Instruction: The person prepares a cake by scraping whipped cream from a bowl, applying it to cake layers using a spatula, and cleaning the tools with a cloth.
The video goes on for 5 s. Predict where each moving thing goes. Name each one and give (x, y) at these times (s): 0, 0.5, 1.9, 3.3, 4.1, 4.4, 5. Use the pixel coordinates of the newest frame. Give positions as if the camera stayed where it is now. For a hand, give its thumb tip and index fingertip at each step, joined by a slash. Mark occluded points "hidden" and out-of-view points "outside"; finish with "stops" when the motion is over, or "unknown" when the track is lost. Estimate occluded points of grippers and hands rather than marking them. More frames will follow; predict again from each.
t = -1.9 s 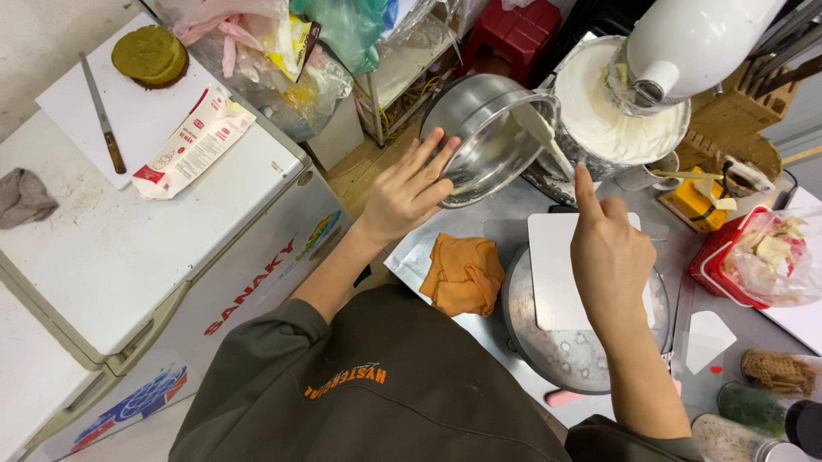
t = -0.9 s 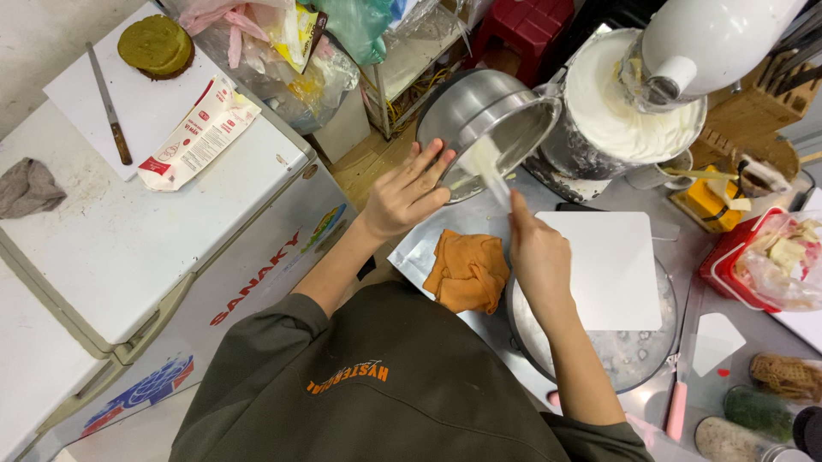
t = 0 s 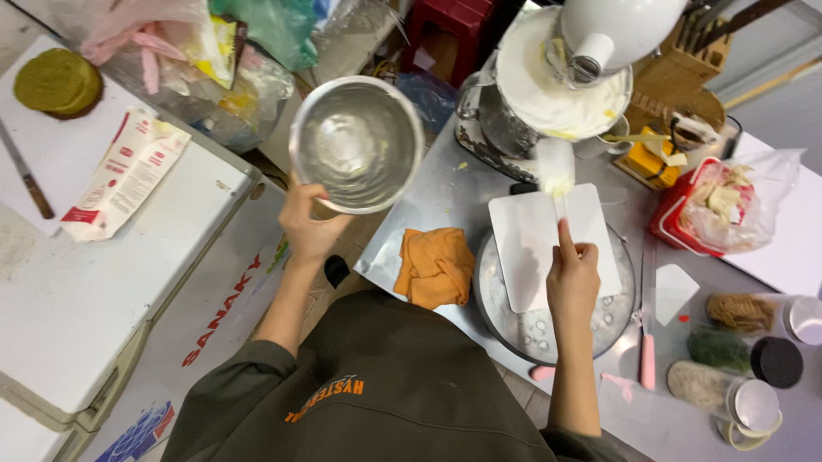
small stainless steel bowl: (356, 144) (175, 180) (135, 206) stops
white plastic spatula: (559, 195) (533, 204) (595, 128) (590, 153) (540, 144) (610, 133) (566, 114)
left hand: (357, 203)/(326, 198) (226, 207)/(191, 218) (312, 261)/(266, 252) (393, 236)/(379, 222) stops
right hand: (556, 252)/(560, 223) (540, 260)/(546, 236) (615, 123)/(619, 140) (602, 198)/(599, 169) (570, 194)/(549, 158) (664, 192)/(651, 165) (581, 136)/(595, 121)

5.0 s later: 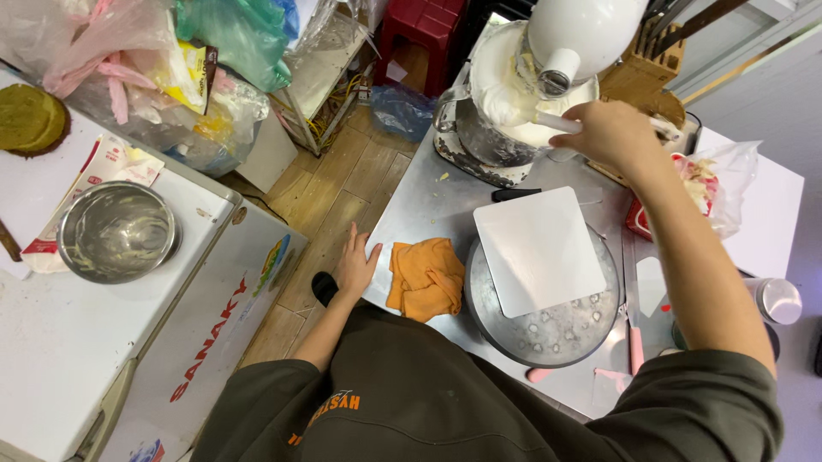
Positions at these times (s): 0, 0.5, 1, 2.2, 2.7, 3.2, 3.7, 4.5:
white plastic spatula: (545, 119) (510, 111) (568, 191) (492, 116) (527, 175) (468, 125) (444, 199) (507, 74)
left hand: (379, 245)/(366, 234) (377, 243)/(365, 233) (377, 244)/(365, 234) (377, 245)/(365, 236) (376, 245)/(364, 234) (375, 247)/(363, 236) (423, 256)/(434, 235) (383, 166)/(406, 172)
right hand: (560, 140)/(572, 125) (521, 121)/(519, 149) (598, 211)/(607, 245) (510, 152)/(506, 125) (538, 223)/(536, 194) (469, 179)/(471, 143) (446, 241)/(442, 248) (488, 112)/(507, 95)

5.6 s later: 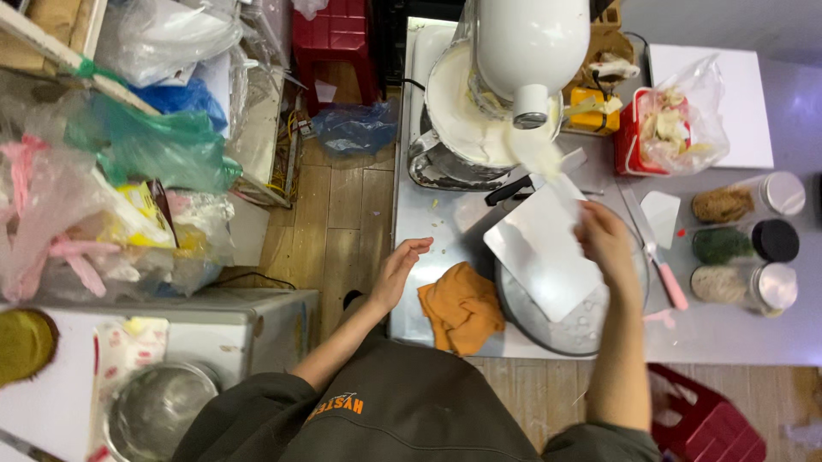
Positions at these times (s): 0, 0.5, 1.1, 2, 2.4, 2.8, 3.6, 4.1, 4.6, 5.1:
white plastic spatula: (556, 176) (478, 277) (601, 84) (507, 144) (569, 170) (620, 76) (561, 92) (543, 139) (525, 156) (609, 162)
left hand: (412, 249)/(428, 241) (529, 295)/(534, 268) (481, 309)/(476, 283) (472, 312)/(468, 287) (477, 307)/(474, 284) (483, 309)/(478, 286) (477, 312)/(470, 289) (477, 314)/(471, 290) (484, 311)/(478, 287) (484, 311)/(478, 287)
right hand: (589, 214)/(582, 206) (529, 296)/(518, 294) (644, 104)/(638, 95) (509, 157)/(521, 173) (611, 173)/(626, 197) (667, 87)/(654, 74) (570, 92)/(581, 82) (561, 144)/(562, 134) (544, 159)/(557, 183) (653, 166)/(662, 190)

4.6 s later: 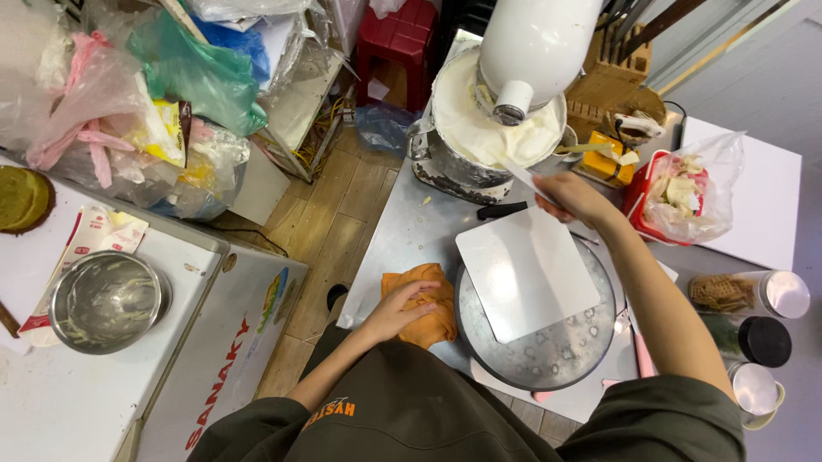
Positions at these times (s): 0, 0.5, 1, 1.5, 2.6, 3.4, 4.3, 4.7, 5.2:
white plastic spatula: (518, 171) (596, 198) (546, 215) (442, 267) (539, 148) (526, 175) (482, 125) (472, 128) (548, 144)
left hand: (433, 306)/(437, 285) (432, 307)/(437, 284) (434, 310)/(439, 287) (464, 313)/(480, 291) (417, 295)/(431, 281) (416, 296)/(429, 282) (417, 293)/(430, 279) (405, 292)/(417, 278) (410, 294)/(422, 281)
right hand: (534, 178)/(542, 205) (638, 212)/(642, 240) (555, 258)/(555, 232) (456, 310)/(479, 269) (573, 163)/(566, 157) (537, 173)/(543, 204) (514, 181)/(502, 145) (500, 165)/(484, 138) (593, 168)/(566, 155)

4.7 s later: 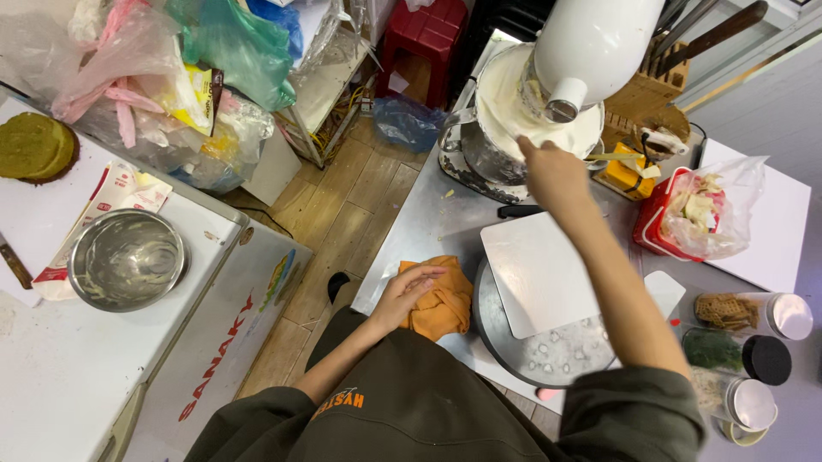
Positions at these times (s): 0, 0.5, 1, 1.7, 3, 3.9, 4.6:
white plastic spatula: (511, 128) (583, 151) (584, 197) (482, 251) (399, 204) (398, 239) (520, 189)
left hand: (430, 281)/(442, 269) (434, 284)/(446, 273) (437, 285)/(449, 275) (503, 297)/(516, 293) (422, 226)/(446, 242) (422, 262)/(444, 277) (422, 304)/(432, 279)
right hand: (535, 167)/(521, 139) (625, 178)/(600, 163) (618, 233)/(604, 209) (502, 301)/(527, 261) (590, 62)/(573, 64) (594, 210)/(581, 211) (554, 248)/(551, 215)

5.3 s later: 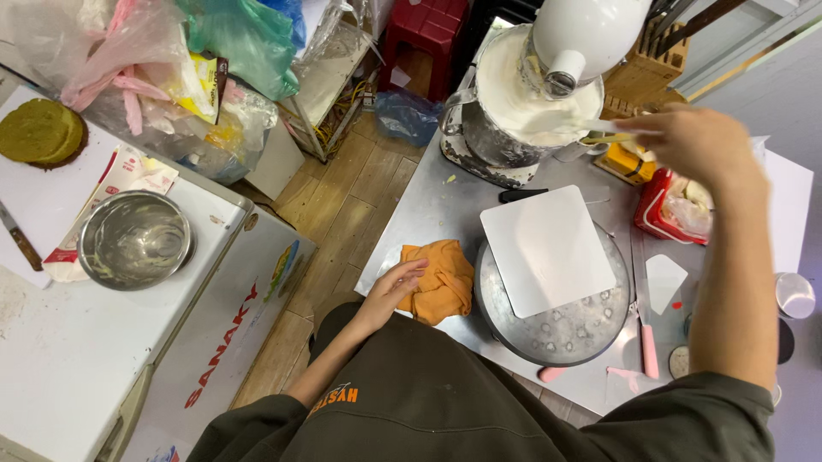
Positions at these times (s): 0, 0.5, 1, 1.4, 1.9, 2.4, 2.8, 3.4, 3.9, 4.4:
white plastic spatula: (588, 124) (586, 118) (553, 138) (573, 176) (560, 140) (561, 180) (587, 175) (595, 120) (538, 145) (564, 165)
left hand: (415, 280)/(424, 261) (428, 278)/(438, 261) (424, 273)/(433, 258) (428, 274)/(437, 259) (446, 277)/(456, 262) (441, 277)/(451, 263) (451, 287)/(460, 272) (445, 290)/(454, 273) stops
right hand: (644, 143)/(623, 126) (609, 121)/(615, 125) (569, 141)/(565, 167) (602, 195)/(610, 225) (587, 181)/(576, 151) (581, 223)/(573, 198) (605, 222)/(614, 192) (635, 132)/(618, 128) (555, 151)/(549, 176) (590, 180)/(591, 212)

